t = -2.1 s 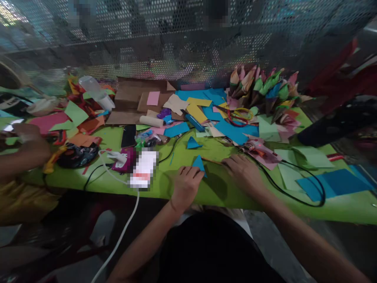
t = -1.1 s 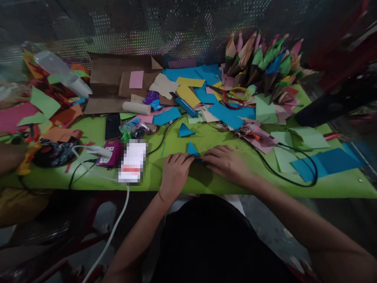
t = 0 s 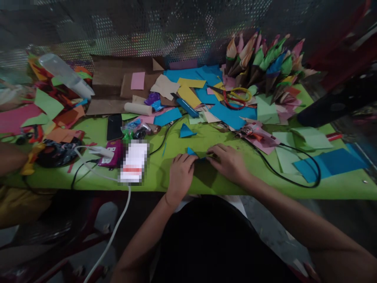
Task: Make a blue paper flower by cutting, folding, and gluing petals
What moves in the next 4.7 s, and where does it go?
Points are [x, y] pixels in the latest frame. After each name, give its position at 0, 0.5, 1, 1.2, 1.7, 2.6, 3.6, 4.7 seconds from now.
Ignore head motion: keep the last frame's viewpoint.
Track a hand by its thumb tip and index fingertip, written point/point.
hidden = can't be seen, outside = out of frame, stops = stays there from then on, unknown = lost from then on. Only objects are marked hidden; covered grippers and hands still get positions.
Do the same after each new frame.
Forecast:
left hand: [191, 162]/[198, 160] [193, 165]/[198, 162] [193, 167]/[199, 165] [193, 172]/[199, 164] [198, 179]/[200, 163] [201, 173]/[200, 156] [195, 165]/[195, 150] [193, 162]/[193, 148]
right hand: [208, 156]/[206, 156] [208, 161]/[203, 160] [206, 161]/[206, 163] [205, 162]/[205, 165] [207, 164]/[205, 168] [206, 171]/[199, 162] [203, 167]/[196, 155] [198, 162]/[196, 150]

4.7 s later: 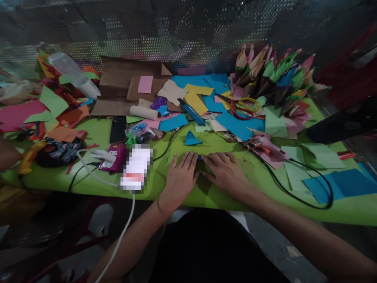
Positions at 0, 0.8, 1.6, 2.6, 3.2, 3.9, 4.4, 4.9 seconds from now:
blue folded paper petal: [200, 158] [199, 160] [196, 162] [198, 152] stops
blue folded paper petal: [192, 139] [192, 139] [192, 139] [192, 139] [192, 139] [192, 139] [186, 138] [182, 135]
thin wooden stick: hidden hidden hidden [210, 156] [207, 159] [212, 143] [194, 118] [190, 125]
left hand: [198, 172]/[198, 157] [196, 176]/[197, 159] [197, 178]/[198, 161] [186, 157]/[186, 141] [191, 147]/[193, 138] [187, 137]/[186, 132] [178, 137]/[178, 136] [176, 132]/[174, 131]
right hand: [203, 172]/[201, 158] [202, 176]/[201, 161] [201, 179]/[199, 162] [214, 157]/[211, 143] [214, 163]/[210, 162] [230, 151]/[226, 149] [209, 128]/[207, 125] [200, 156]/[198, 151]

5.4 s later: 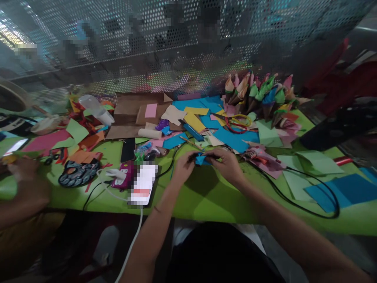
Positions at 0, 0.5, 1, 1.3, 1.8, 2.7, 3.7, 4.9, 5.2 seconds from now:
blue folded paper petal: [198, 159] [200, 158] [201, 157] [199, 159] [194, 153] [191, 152] [190, 154] [203, 159] [203, 159]
left hand: [196, 159]/[201, 155] [199, 155]/[201, 156] [204, 159]/[206, 151] [202, 155]/[203, 152] [198, 151]/[198, 151] unknown
right hand: [206, 157]/[201, 157] [207, 156]/[209, 160] [207, 157]/[211, 161] [204, 157]/[208, 158] [201, 158]/[205, 155] [205, 159]/[205, 158] [203, 158]/[205, 153] [205, 157]/[206, 159] [205, 157]/[207, 159]

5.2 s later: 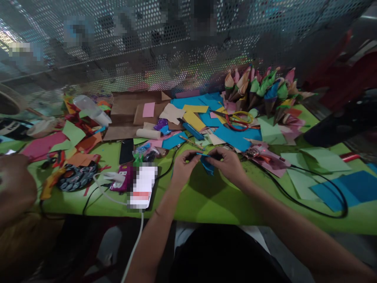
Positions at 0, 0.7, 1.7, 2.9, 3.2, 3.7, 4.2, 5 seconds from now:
blue folded paper petal: [207, 165] [208, 165] [208, 163] [210, 153] [209, 152] [210, 153] [214, 155] [212, 158]
left hand: [202, 155]/[201, 154] [200, 154]/[200, 155] [202, 156]/[201, 159] [205, 159]/[204, 166] [204, 157]/[204, 166] [206, 157]/[203, 166] [208, 159]/[205, 168] [207, 162]/[205, 173]
right hand: [206, 157]/[208, 159] [206, 158]/[208, 159] [208, 155]/[205, 155] [210, 152]/[216, 156] stops

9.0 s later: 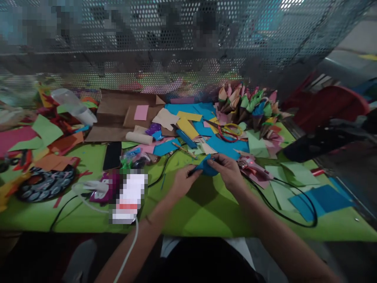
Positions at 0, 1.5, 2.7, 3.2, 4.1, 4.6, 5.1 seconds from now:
blue folded paper petal: [207, 166] [205, 160] [203, 173] [204, 172] [196, 166] [200, 170] [189, 182]
blue folded paper petal: hidden hidden [197, 170] [199, 168] [191, 163] [185, 160] [187, 160]
left hand: [202, 169]/[199, 177] [194, 162]/[194, 161] [194, 167]/[197, 167] [195, 165]/[194, 167] [188, 159]/[186, 163] [179, 155]/[178, 158] [181, 157]/[182, 157]
right hand: [207, 160]/[209, 162] [205, 164]/[205, 163] [203, 167]/[203, 166] [205, 164]/[207, 167] [205, 164]/[204, 164] [204, 165]/[205, 168] [199, 174]/[196, 173]

